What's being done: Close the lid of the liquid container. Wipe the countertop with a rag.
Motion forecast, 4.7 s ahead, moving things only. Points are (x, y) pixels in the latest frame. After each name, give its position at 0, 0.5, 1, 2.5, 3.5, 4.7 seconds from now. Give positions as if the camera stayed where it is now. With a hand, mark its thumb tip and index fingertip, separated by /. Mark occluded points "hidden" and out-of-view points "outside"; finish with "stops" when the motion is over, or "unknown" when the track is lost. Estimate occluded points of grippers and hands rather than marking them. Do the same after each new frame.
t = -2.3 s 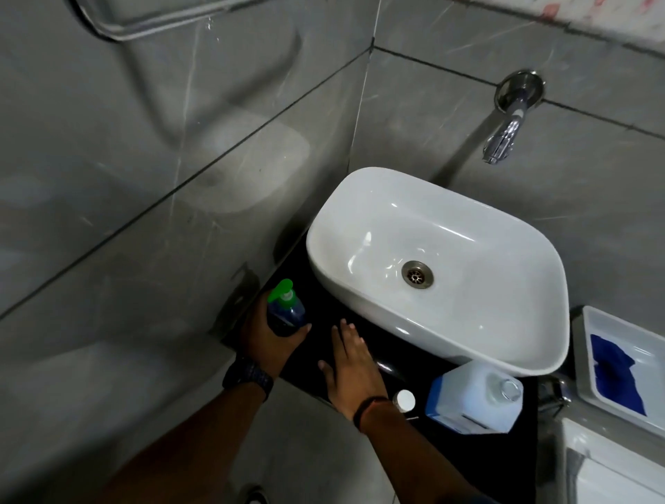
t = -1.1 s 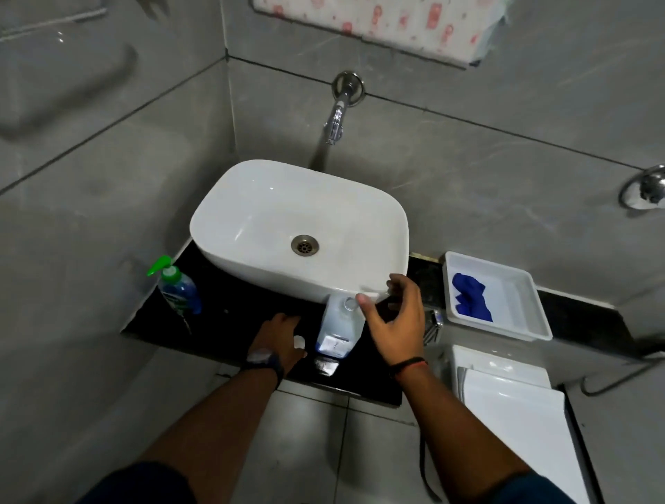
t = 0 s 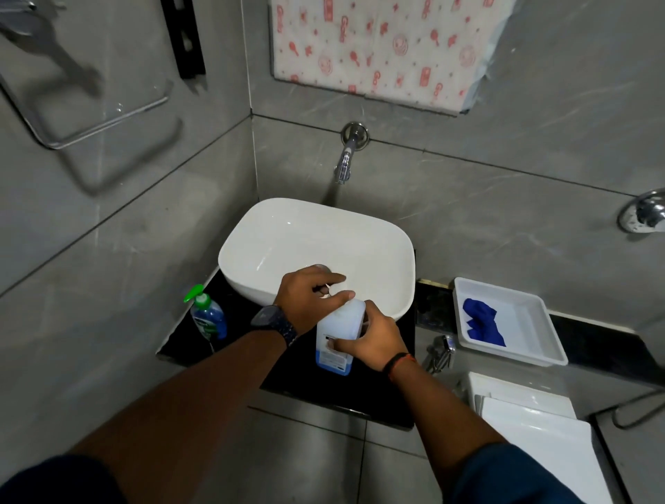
translucent bottle of blue liquid: (339, 335) (346, 329) (347, 325) (379, 302) (524, 280) (527, 299)
small white screw cap: (326, 290) (348, 287) (355, 285) (387, 266) (546, 258) (545, 281)
left hand: (349, 294)/(343, 279) (353, 298)/(360, 275) (343, 289)/(335, 275) (367, 332)/(360, 273) (504, 280)/(487, 250) (478, 302)/(468, 286)
right hand: (326, 344)/(350, 310) (333, 337)/(356, 302) (335, 332)/(360, 299) (372, 313)/(383, 277) (518, 274)/(547, 262) (473, 319)/(477, 306)

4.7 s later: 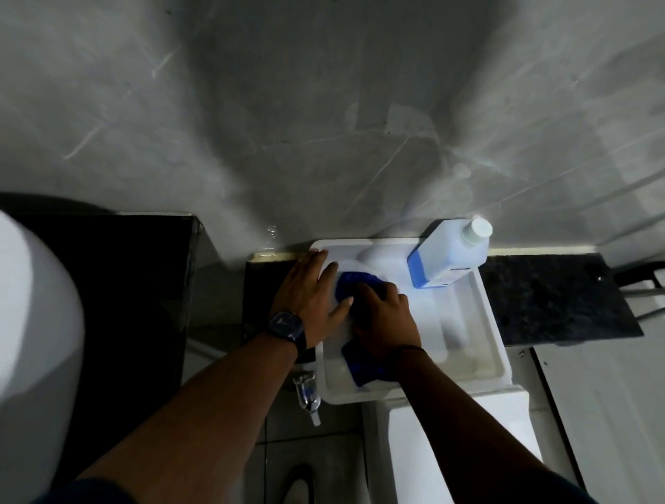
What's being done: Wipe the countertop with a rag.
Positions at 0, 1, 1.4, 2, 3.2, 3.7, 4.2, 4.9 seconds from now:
blue rag: (363, 322) hidden outside outside outside outside outside outside
right hand: (353, 315)/(359, 283) outside outside outside outside outside outside outside

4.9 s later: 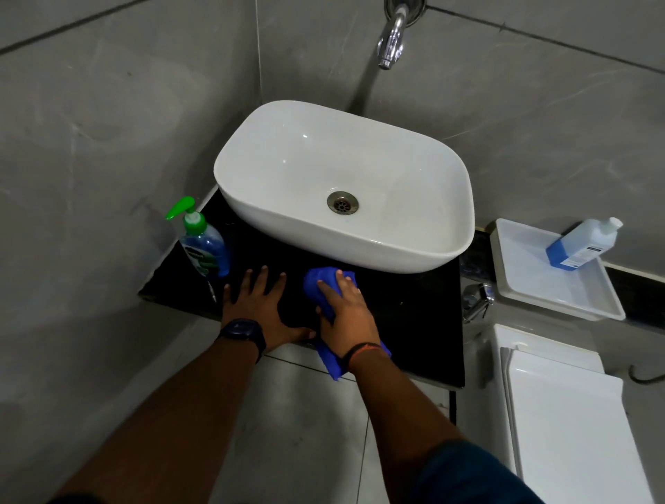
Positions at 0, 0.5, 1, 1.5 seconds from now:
blue rag: (332, 313) (368, 309) (394, 334) (557, 279)
left hand: (314, 332)/(282, 271) (314, 335)/(285, 272) (360, 333)/(349, 294) (519, 283)/(512, 268)
right hand: (320, 308)/(321, 278) (351, 300)/(361, 276) (397, 332)/(389, 307) (560, 273)/(568, 258)

